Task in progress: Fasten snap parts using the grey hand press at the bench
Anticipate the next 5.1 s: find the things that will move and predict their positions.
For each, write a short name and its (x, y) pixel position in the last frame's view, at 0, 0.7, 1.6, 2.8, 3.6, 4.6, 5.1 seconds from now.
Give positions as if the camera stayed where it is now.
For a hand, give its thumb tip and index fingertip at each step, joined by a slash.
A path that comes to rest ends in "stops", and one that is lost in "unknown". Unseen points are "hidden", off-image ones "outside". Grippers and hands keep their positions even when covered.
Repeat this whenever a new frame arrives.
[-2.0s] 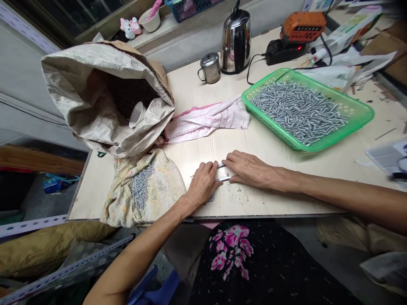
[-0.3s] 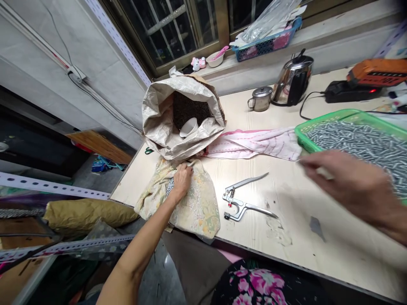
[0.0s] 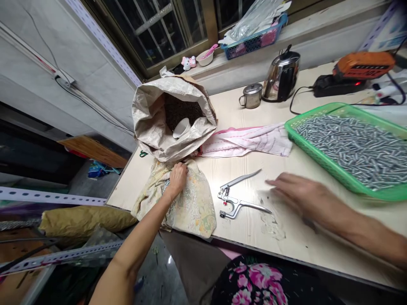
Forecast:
grey metal hand press: (233, 199) (232, 202) (232, 203) (244, 190) (225, 198) (230, 191) (231, 194)
small metal snap pin: hidden (220, 200) (222, 211) hidden hidden hidden hidden
left hand: (185, 170)/(187, 171) (222, 202)/(220, 204) (225, 211)/(221, 217) (248, 194)/(245, 190) (275, 231)/(268, 206) (186, 170)/(186, 175) (213, 194)/(213, 192)
right hand: (279, 188)/(270, 184) (251, 204)/(251, 212) (245, 210)/(237, 182) (253, 192)/(256, 193) (230, 190)/(228, 191) (249, 198)/(250, 194) (246, 196)/(245, 199)

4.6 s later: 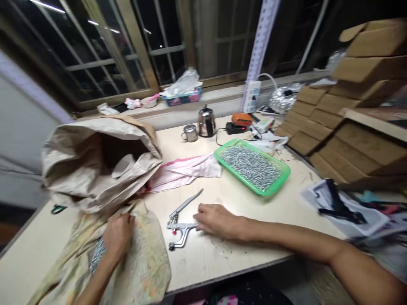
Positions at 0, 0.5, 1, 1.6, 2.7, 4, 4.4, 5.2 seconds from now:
grey metal hand press: (182, 226) (184, 230) (184, 233) (186, 232) (185, 232) (194, 212) (180, 227) (174, 235)
small metal snap pin: hidden (167, 232) (176, 243) (179, 247) (179, 248) hidden hidden hidden
left hand: (133, 216)/(133, 222) (166, 235)/(166, 233) (178, 242)/(175, 245) (181, 247)/(180, 250) (182, 246)/(178, 251) (199, 215)/(196, 209) (221, 241)/(214, 220) (126, 232)/(128, 233)
right hand: (200, 227)/(201, 222) (199, 226)/(199, 230) (205, 227)/(204, 237) (204, 229)/(203, 236) (200, 232)/(193, 208) (200, 213)/(201, 207) (196, 193)/(197, 193) (178, 205)/(176, 205)

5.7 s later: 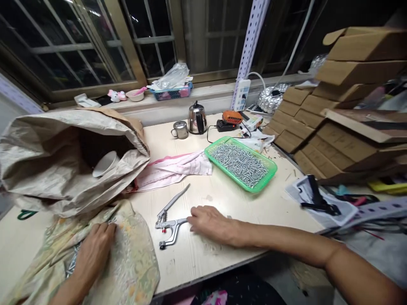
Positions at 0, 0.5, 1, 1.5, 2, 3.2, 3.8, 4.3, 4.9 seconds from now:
grey metal hand press: (172, 224) (172, 225) (170, 230) (170, 232) (172, 232) (183, 220) (186, 214) (169, 233) (164, 232)
small metal snap pin: hidden hidden (149, 245) (163, 244) (164, 248) hidden hidden hidden hidden
left hand: (108, 235)/(115, 237) (117, 229)/(117, 233) (147, 244)/(149, 246) (164, 243)/(162, 249) (168, 243)/(162, 252) (185, 231)/(186, 206) (190, 215)/(187, 218) (210, 250)/(205, 227) (121, 240)/(125, 237)
right hand: (192, 227)/(193, 226) (188, 223)/(187, 228) (188, 223)/(189, 231) (187, 226)/(187, 235) (185, 231)/(184, 223) (196, 231)/(186, 205) (192, 213)/(196, 215) (191, 196)/(193, 196) (159, 244)/(163, 247)

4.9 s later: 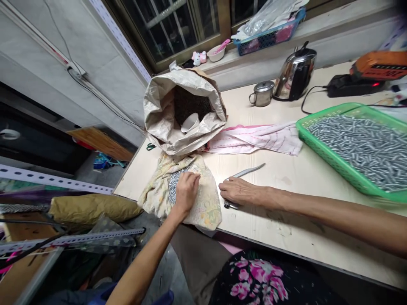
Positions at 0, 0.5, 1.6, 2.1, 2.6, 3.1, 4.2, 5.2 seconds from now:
grey metal hand press: (231, 187) (235, 190) (235, 190) (236, 193) (240, 193) stops
small metal snap pin: hidden hidden (201, 183) (215, 194) (229, 198) (230, 203) (230, 200) (231, 203)
left hand: (201, 179)/(203, 178) (195, 168)/(197, 171) (203, 182)/(200, 184) (218, 197)/(215, 197) (233, 198)/(228, 201) (233, 203)/(228, 207) (230, 202)/(228, 204) (236, 202)/(229, 208)

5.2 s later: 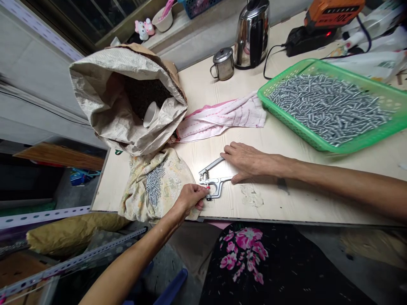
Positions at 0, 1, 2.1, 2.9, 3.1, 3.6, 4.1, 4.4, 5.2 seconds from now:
grey metal hand press: (215, 180) (226, 165) (210, 179) (214, 184) (214, 184) (215, 183) (215, 182) (215, 182) (224, 176)
small metal snap pin: hidden hidden hidden hidden (202, 184) (207, 190) (208, 193) (208, 192) hidden
left hand: (213, 189)/(207, 196) (233, 168)/(227, 168) (182, 188)/(183, 185) (190, 188)/(190, 186) (202, 185)/(202, 185) (208, 189)/(207, 193) (211, 191)/(206, 197) (211, 190)/(205, 198) (227, 187)/(226, 166)
right hand: (231, 180)/(227, 162) (232, 165)/(238, 167) (205, 187)/(210, 187) (271, 110)/(259, 108) (251, 158)/(247, 152) (232, 178)/(235, 184) (231, 179)/(234, 183) (230, 185)/(221, 155) (234, 184)/(223, 162)

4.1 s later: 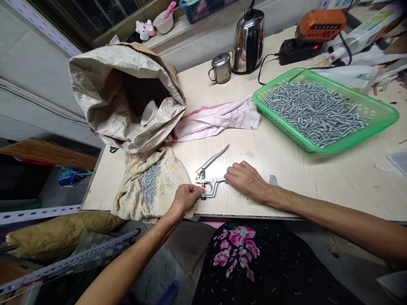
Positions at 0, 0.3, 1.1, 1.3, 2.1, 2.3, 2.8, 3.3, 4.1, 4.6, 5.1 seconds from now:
grey metal hand press: (211, 180) (211, 181) (220, 174) (223, 172) (208, 177) (208, 176) (204, 184) (208, 179) stops
left hand: (207, 189)/(202, 195) (207, 188)/(201, 196) (222, 185)/(222, 165) (225, 182)/(226, 163) (246, 192)/(242, 174) (251, 197)/(245, 178) (155, 181)/(158, 181) (160, 175)/(161, 176) (203, 186)/(201, 189) (208, 190)/(202, 195) (208, 190)/(202, 196)
right hand: (226, 178)/(229, 181) (225, 183)/(217, 155) (229, 183)/(218, 161) (234, 183)/(231, 168) (229, 150)/(230, 150) (216, 160)/(215, 160) (193, 175)/(192, 178) (247, 159)/(240, 153) (222, 176)/(222, 183) (222, 179)/(223, 183) (224, 178)/(217, 162)

